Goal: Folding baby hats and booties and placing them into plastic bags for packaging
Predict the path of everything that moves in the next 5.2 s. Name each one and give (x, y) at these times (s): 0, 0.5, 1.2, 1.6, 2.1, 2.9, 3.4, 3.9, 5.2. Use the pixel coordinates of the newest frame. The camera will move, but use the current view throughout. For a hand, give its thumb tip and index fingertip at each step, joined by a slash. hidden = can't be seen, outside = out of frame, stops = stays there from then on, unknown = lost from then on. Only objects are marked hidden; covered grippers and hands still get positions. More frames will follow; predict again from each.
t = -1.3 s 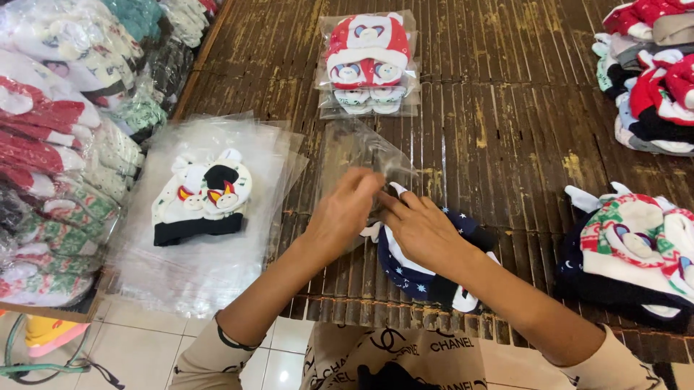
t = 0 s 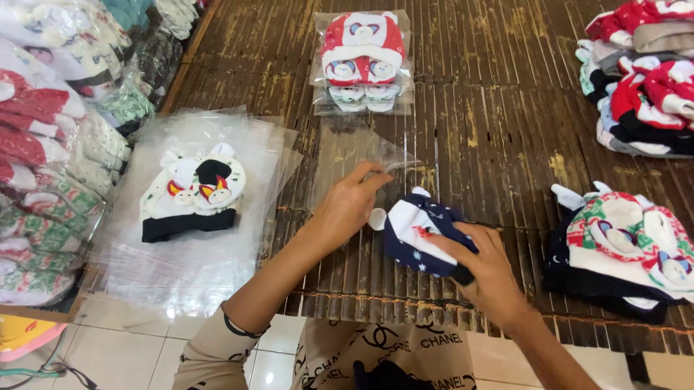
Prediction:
navy and white baby hat with matching booties: (426, 238) (412, 222) (406, 219) (414, 219) (412, 235) (427, 237) (414, 222) (409, 208) (385, 195)
clear plastic bag: (358, 165) (350, 173) (359, 170) (372, 173) (380, 193) (399, 193) (395, 184) (390, 181) (370, 178)
left hand: (373, 190)/(390, 178) (376, 193)/(396, 178) (375, 206)/(406, 184) (399, 203)/(409, 198) (424, 263)/(444, 237) (447, 309)/(454, 263) (409, 294)/(418, 245) (420, 267)/(421, 226) (427, 235)/(441, 223)
right hand: (445, 267)/(429, 238) (425, 250)/(413, 217) (418, 243)/(409, 212) (426, 236)/(426, 205) (421, 307)/(434, 248) (470, 246)/(471, 211) (474, 272)/(454, 224) (461, 241)/(459, 195) (416, 265)/(409, 241)

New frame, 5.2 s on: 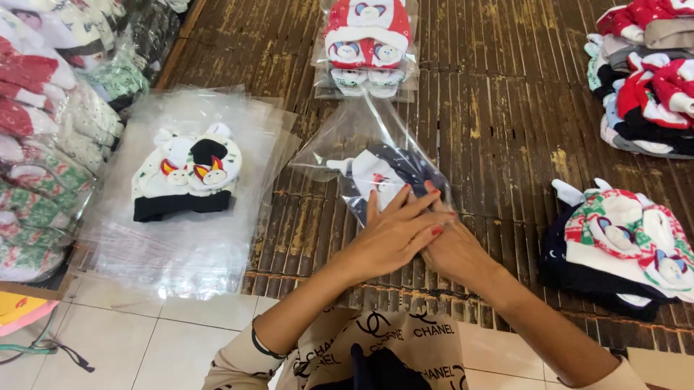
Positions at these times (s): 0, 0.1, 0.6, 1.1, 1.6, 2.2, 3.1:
navy and white baby hat with matching booties: (390, 187) (394, 190) (392, 203) (373, 172) (382, 193) (389, 183) (402, 177)
clear plastic bag: (377, 170) (381, 171) (390, 189) (375, 173) (386, 198) (395, 198) (403, 181)
left hand: (434, 230)/(448, 218) (437, 235)/(452, 226) (426, 255)/(446, 237) (421, 230)/(443, 214) (411, 294)/(429, 247) (357, 230)/(338, 182) (340, 204)/(325, 156)
right hand: (419, 259)/(412, 235) (419, 262)/(416, 241) (412, 246)/(406, 222) (380, 199)/(366, 171) (405, 289)/(410, 266) (453, 203)/(452, 206) (472, 201)/(467, 200)

